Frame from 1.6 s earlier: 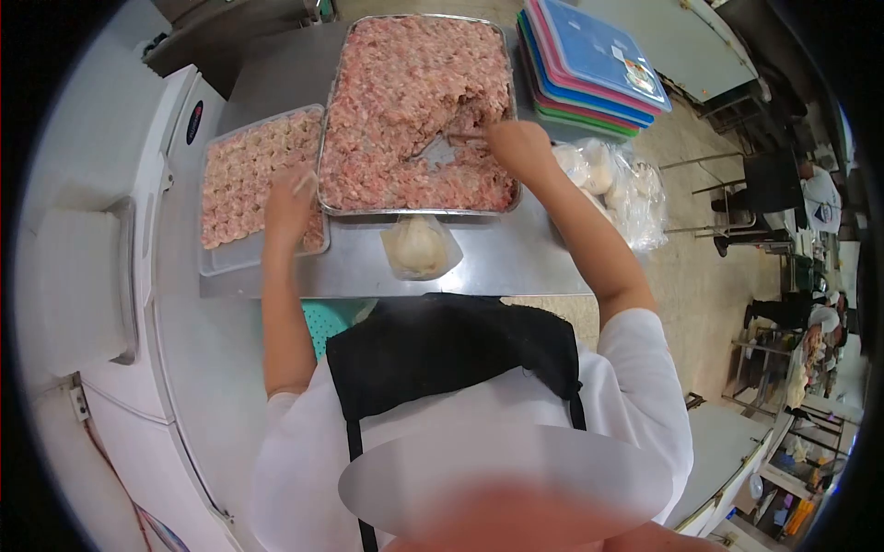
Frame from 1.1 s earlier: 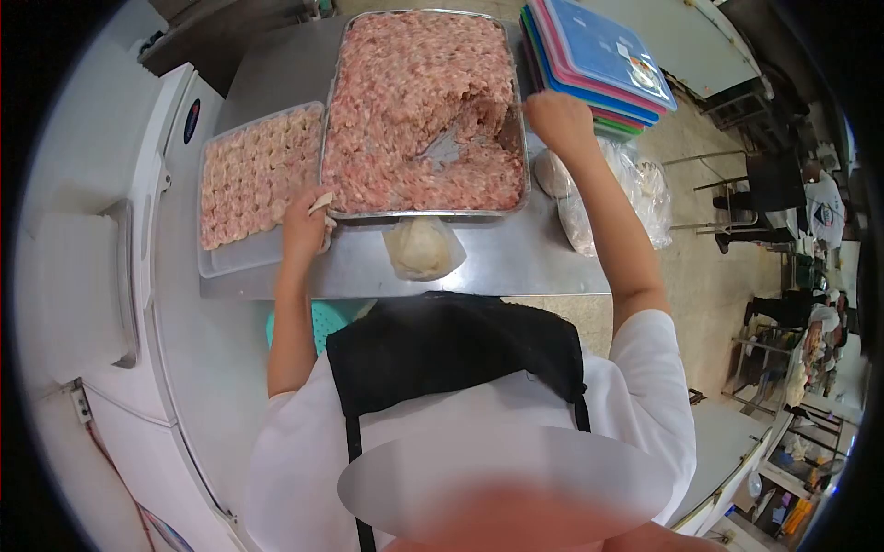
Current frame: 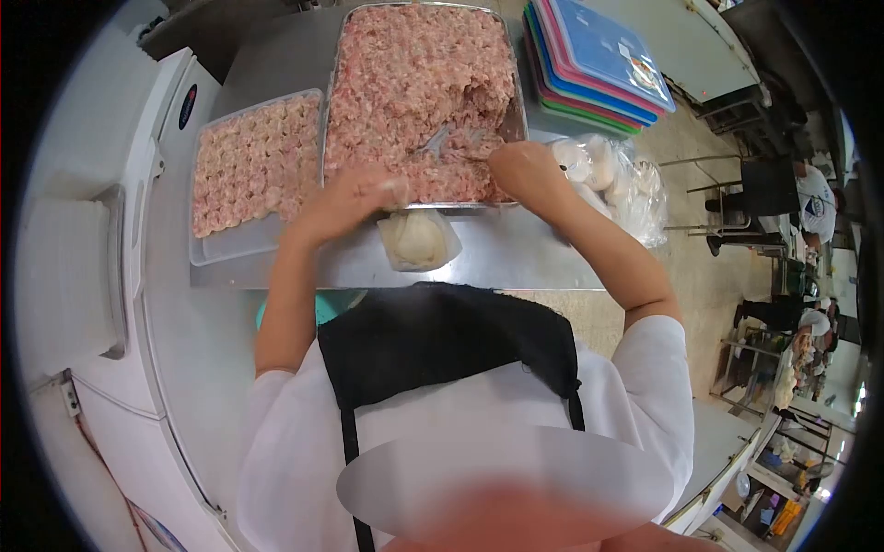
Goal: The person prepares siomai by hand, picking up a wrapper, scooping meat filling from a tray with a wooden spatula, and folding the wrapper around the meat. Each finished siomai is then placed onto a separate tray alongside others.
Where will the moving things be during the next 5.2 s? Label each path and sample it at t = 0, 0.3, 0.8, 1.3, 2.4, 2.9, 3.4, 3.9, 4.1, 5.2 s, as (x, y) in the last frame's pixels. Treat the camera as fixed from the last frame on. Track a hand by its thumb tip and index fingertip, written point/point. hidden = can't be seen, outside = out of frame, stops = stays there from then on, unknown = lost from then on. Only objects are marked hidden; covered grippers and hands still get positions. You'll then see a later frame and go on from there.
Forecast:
wooden spatula: (474, 156) (488, 133) (459, 164) (449, 182) (433, 139) (444, 171) (447, 167) (509, 157) (470, 176) (501, 164)
siomai wrapper with meat filling: (385, 192) (374, 226) (368, 228) (350, 221) (388, 121) (307, 119) (347, 147) (431, 153) (425, 163) (422, 149)
left hand: (395, 195)/(404, 195) (379, 207)/(390, 213) (368, 200)/(380, 199) (358, 209)/(362, 210) (332, 98)/(393, 89) (301, 115)/(300, 90) (372, 162)/(358, 112) (441, 178)/(443, 148) (437, 189)/(442, 162) (438, 177)/(435, 134)
right hand: (503, 168)/(505, 170) (518, 131)/(520, 134) (483, 170)/(489, 174) (470, 186)/(477, 188) (480, 172)/(476, 160) (491, 184)/(487, 175) (477, 173)/(490, 183) (538, 181)/(535, 162) (496, 202)/(488, 190) (535, 189)/(533, 167)

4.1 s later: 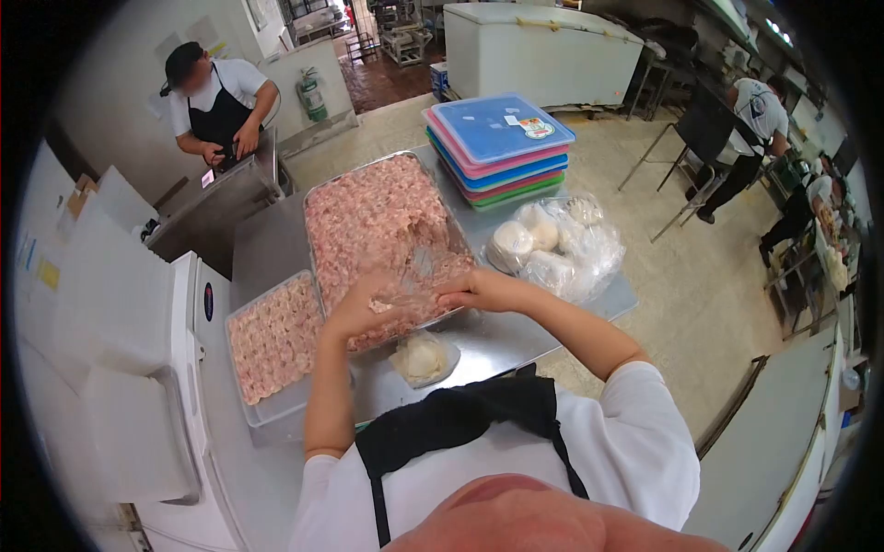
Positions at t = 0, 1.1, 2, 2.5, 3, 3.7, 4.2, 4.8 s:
wooden spatula: (421, 294) (433, 275) (403, 297) (424, 267) (422, 270) (422, 270) (442, 214) (443, 267)
siomai wrapper with meat filling: (385, 298) (380, 290) (368, 305) (259, 392) (309, 383) (321, 384) stops
left hand: (404, 313)/(400, 293) (401, 304)/(388, 275) (392, 314)/(379, 294) (272, 395)/(260, 383) (315, 384)/(287, 364) (315, 386)/(299, 362) (422, 370)/(421, 354) (422, 364)/(420, 356)
right hand: (447, 303)/(441, 297) (464, 280)/(457, 265) (441, 303)/(430, 289) (442, 282)/(435, 284) (442, 284)/(435, 287) (443, 286)/(436, 287) (466, 206)/(472, 206) (463, 264)/(468, 265)

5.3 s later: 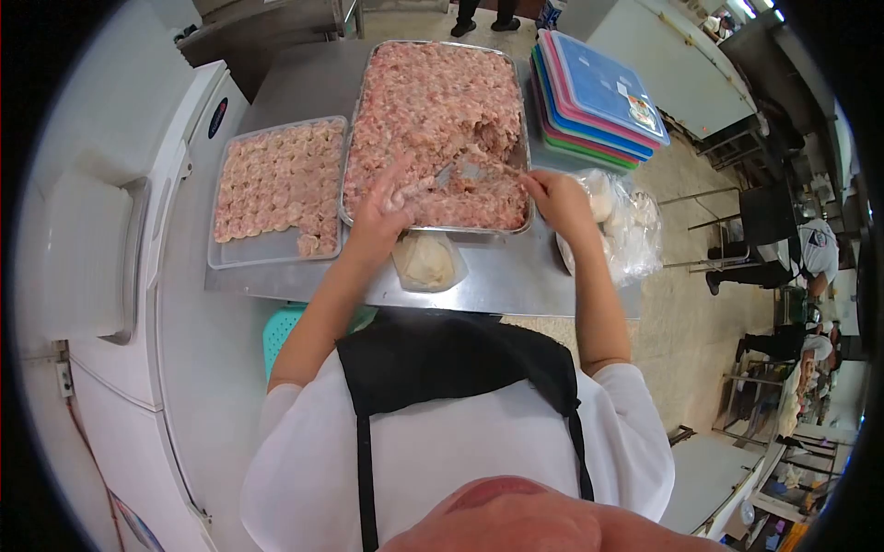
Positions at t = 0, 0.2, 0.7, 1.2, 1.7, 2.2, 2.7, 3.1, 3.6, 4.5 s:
wooden spatula: (499, 166) (496, 180) (503, 182) (503, 179) (504, 181) (504, 181) (491, 186) (460, 187) (482, 190) (466, 190)
left hand: (408, 214)/(408, 161) (419, 206)/(417, 148) (411, 197)/(404, 142) (388, 171)/(399, 143) (362, 154)/(405, 142) (370, 166)/(400, 147) (431, 258)/(435, 247) (425, 275)/(431, 259) (426, 268)/(429, 259) (435, 263)/(435, 256)
right hand: (524, 180)/(530, 183) (513, 196)/(510, 204) (517, 200)/(511, 209) (517, 200)/(512, 211) (519, 199)/(511, 210) (518, 199)/(512, 211) (517, 190)/(522, 195) (490, 188)/(492, 189) (502, 198)/(509, 200) (484, 199)/(491, 200)

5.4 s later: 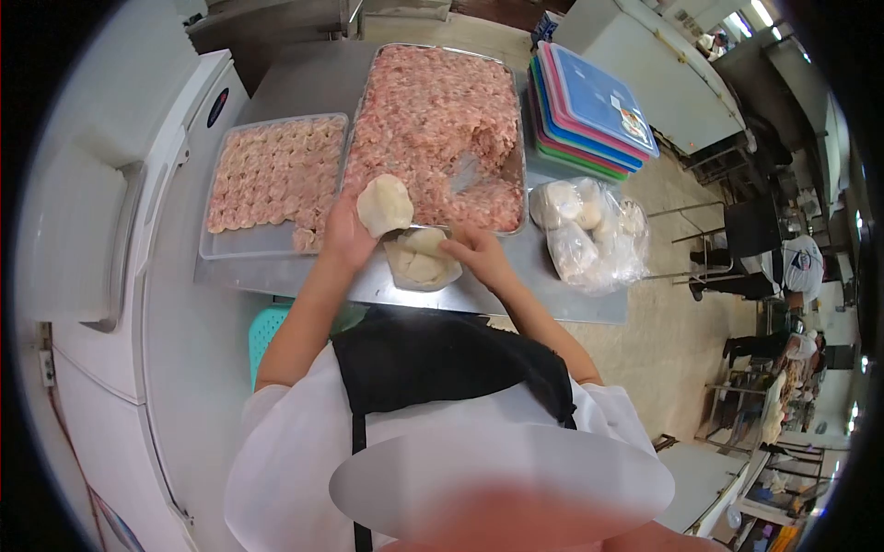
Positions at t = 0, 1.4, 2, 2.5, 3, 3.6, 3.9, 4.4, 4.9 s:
wooden spatula: hidden (484, 185) (448, 196) (480, 213) (512, 216) (516, 223) (468, 224) (440, 211) (427, 220)
siomai wrapper with meat filling: (385, 204) (414, 144) (415, 174) (442, 184) (438, 185) (458, 201) (413, 205) (266, 230) (292, 212)
left hand: (362, 180)/(388, 174) (432, 165)/(425, 112) (435, 199)/(425, 172) (462, 212)/(451, 165) (464, 207)/(447, 165) (474, 226)/(464, 192) (443, 228)/(430, 191) (271, 245)/(258, 210) (294, 226)/(280, 189)
right hand: (445, 244)/(455, 249) (500, 192)/(491, 187) (482, 226)/(479, 206) (501, 241)/(494, 232) (537, 228)/(534, 219) (548, 245)/(543, 225) (502, 254)/(497, 237) (449, 241)/(448, 232) (439, 254)/(437, 242)

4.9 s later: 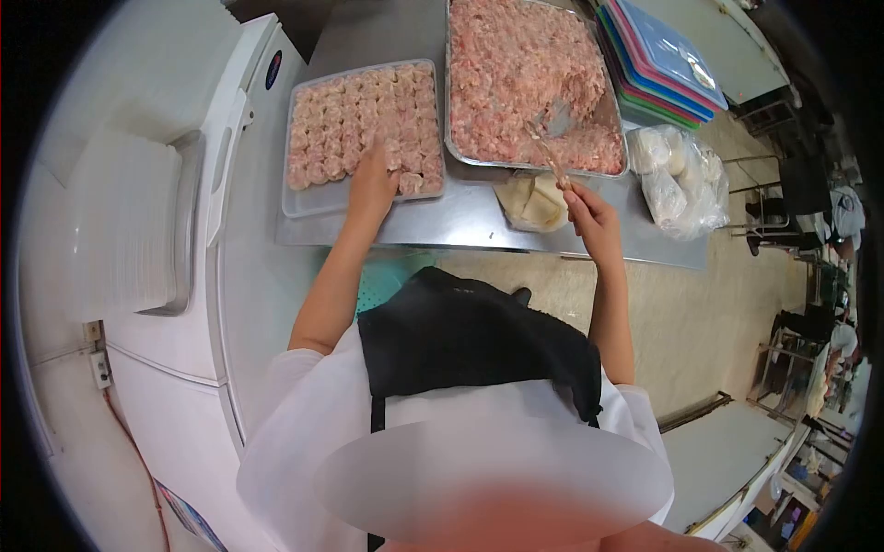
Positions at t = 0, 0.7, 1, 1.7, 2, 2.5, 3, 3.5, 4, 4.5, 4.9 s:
wooden spatula: (551, 160) (544, 153) (567, 128) (589, 89) (596, 118) (570, 130) (587, 127) (572, 143) (584, 137) (591, 142) (530, 247)
siomai wrapper with meat filling: hidden hidden hidden hidden (560, 191) (552, 187) (547, 178) (550, 160) (583, 166) (519, 96) (472, 92)
thin pale empty wrapper: hidden hidden hidden hidden hidden hidden hidden hidden (558, 228) (558, 228) (539, 239)
left hand: (394, 173)/(376, 136) (370, 176)/(360, 138) (362, 173)/(354, 136) (566, 211)/(571, 197) (552, 191)/(547, 185) (547, 174)/(546, 172) (550, 164)/(540, 175) (551, 152)/(555, 154) (580, 147)/(586, 150) (475, 75)/(502, 70) (432, 77)/(447, 70)
right hand: (568, 193)/(561, 182) (556, 184)/(552, 176) (586, 171)/(581, 161) (606, 101)/(604, 103) (617, 119)/(618, 121) (592, 129)/(595, 129) (615, 129)/(617, 130) (585, 147)/(588, 155) (597, 138)/(593, 145) (608, 158)/(604, 143) (561, 244)/(555, 234)

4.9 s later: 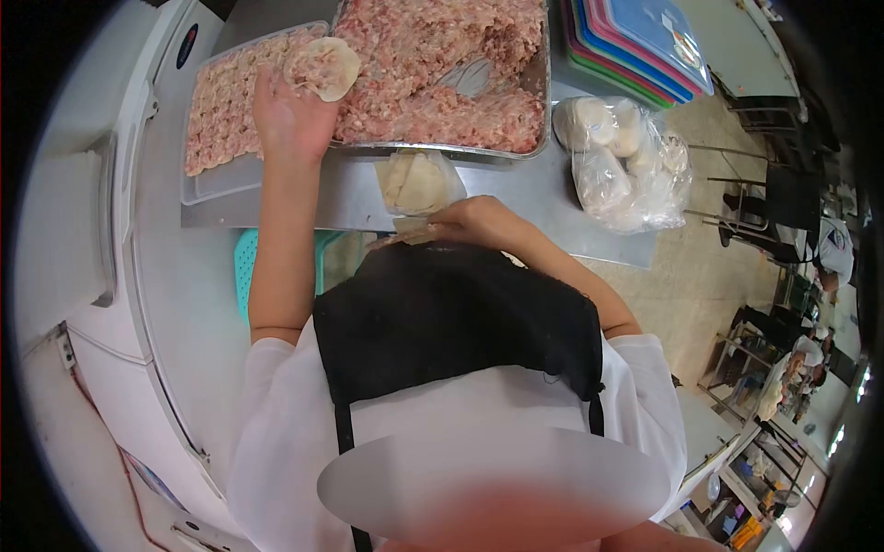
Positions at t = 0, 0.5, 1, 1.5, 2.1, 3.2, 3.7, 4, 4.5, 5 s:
wooden spatula: (405, 235) (426, 118) (453, 84) (465, 103) (504, 71) (496, 90) (501, 94) (508, 116) (374, 131) (263, 168)
siomai wrapper with meat filling: (323, 68) (345, 79) (406, 78) (342, 61) (425, 64) (455, 87) (436, 92) (415, 93) (321, 125) (230, 158)
thin pale empty wrapper: (413, 226) (432, 187) (422, 183) stops
left hand: (265, 65)/(298, 46) (317, 70)/(334, 55) (349, 41)/(401, 38) (355, 60)/(339, 36) (447, 82)/(437, 65) (476, 107)/(472, 72) (462, 115)/(452, 95) (437, 119)/(422, 82) (344, 148)/(346, 117) (250, 178)/(248, 138)
right hand: (443, 232)/(439, 219) (443, 173)/(443, 172) (511, 117)/(508, 96) (495, 101)/(508, 106) (554, 98)/(547, 82) (546, 104)/(533, 89) (554, 111)/(547, 95) (544, 134)/(537, 124) (435, 154)/(436, 132) (301, 193)/(310, 166)

